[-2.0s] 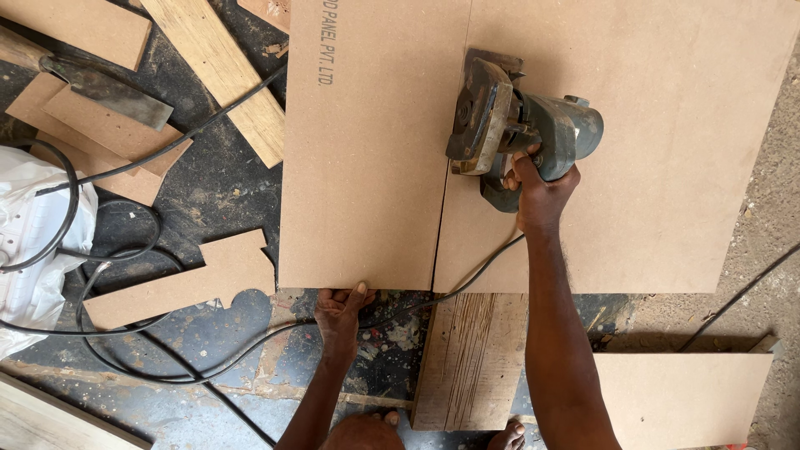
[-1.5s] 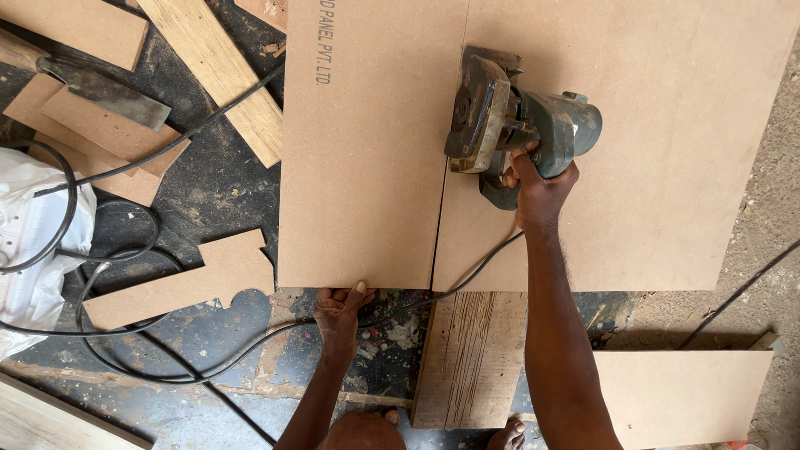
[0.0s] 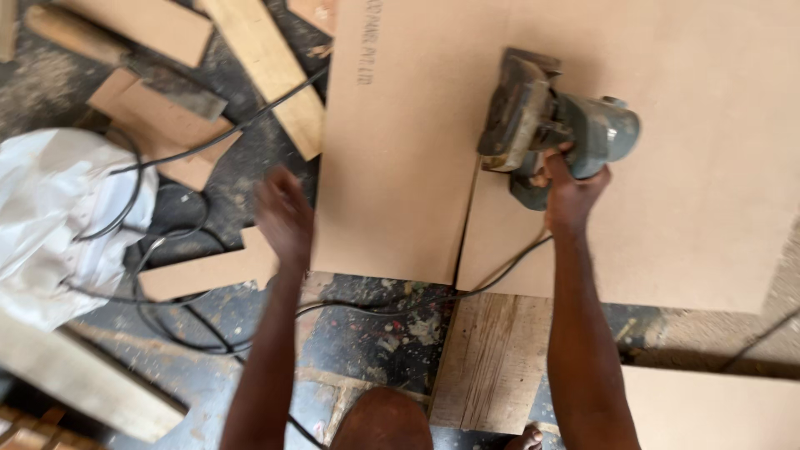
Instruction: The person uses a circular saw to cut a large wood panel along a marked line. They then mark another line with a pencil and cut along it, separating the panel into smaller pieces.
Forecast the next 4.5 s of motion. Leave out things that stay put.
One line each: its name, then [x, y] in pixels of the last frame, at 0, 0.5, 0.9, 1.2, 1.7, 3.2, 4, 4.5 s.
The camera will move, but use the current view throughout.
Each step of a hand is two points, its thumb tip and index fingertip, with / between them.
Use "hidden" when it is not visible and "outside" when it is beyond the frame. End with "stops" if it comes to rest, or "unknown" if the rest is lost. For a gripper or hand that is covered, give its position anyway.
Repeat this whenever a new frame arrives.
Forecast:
grey-green corded circular saw: [552, 125] [551, 116] [550, 115] [549, 112] [550, 109] [551, 96] [554, 84] [555, 78]
left hand: [290, 182]/[293, 187] [279, 135]/[278, 124] [280, 137]/[276, 124] [280, 136]/[273, 126] [288, 144]/[285, 131] [291, 148]/[289, 142] stops
right hand: [550, 152]/[561, 148] [550, 149]/[561, 144] [550, 147]/[560, 143] [549, 146]/[559, 144] [549, 145]/[559, 144] [553, 136]/[564, 130] [556, 127]/[566, 120] [557, 120]/[568, 113]

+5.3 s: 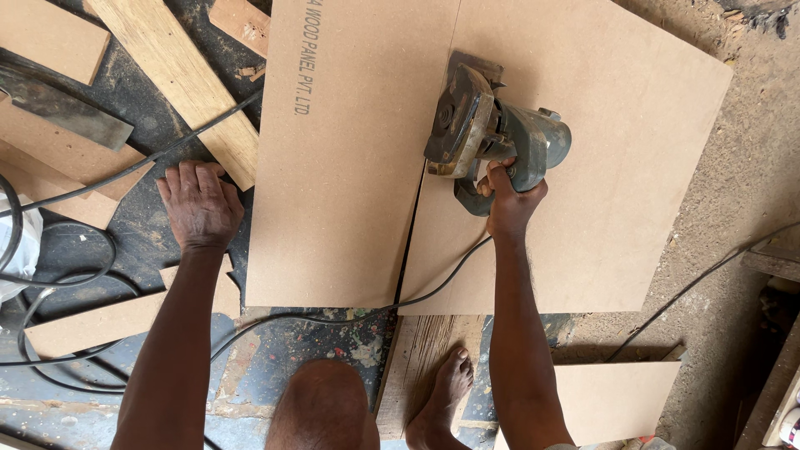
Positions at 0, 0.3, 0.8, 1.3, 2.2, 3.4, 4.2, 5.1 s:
grey-green corded circular saw: [492, 130] [494, 126] [497, 121] [499, 116] [503, 101] [508, 86] [511, 76] [512, 62]
right hand: [495, 167]/[503, 164] [495, 163]/[505, 159] [496, 157]/[506, 154] [498, 150]/[507, 147] [501, 140]/[512, 136] [506, 126]/[515, 121] [508, 115]/[518, 111] [511, 103]/[521, 98]

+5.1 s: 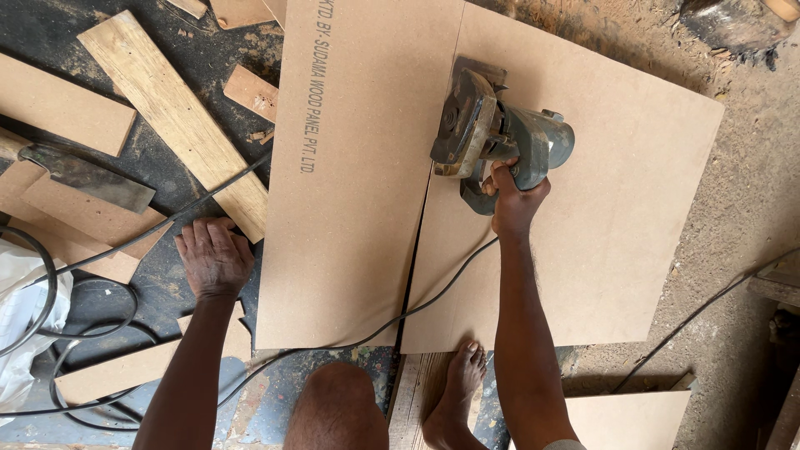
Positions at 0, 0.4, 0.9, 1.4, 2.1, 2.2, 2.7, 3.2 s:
grey-green corded circular saw: [498, 131] [497, 128] [500, 122] [503, 116] [505, 108] [505, 107] [508, 101] [509, 94]
right hand: [498, 167]/[507, 163] [499, 163]/[507, 159] [500, 159]/[509, 154] [502, 151]/[510, 148] [504, 144]/[512, 140] [504, 142]/[512, 138] [506, 137]/[514, 132] [507, 130]/[516, 126]

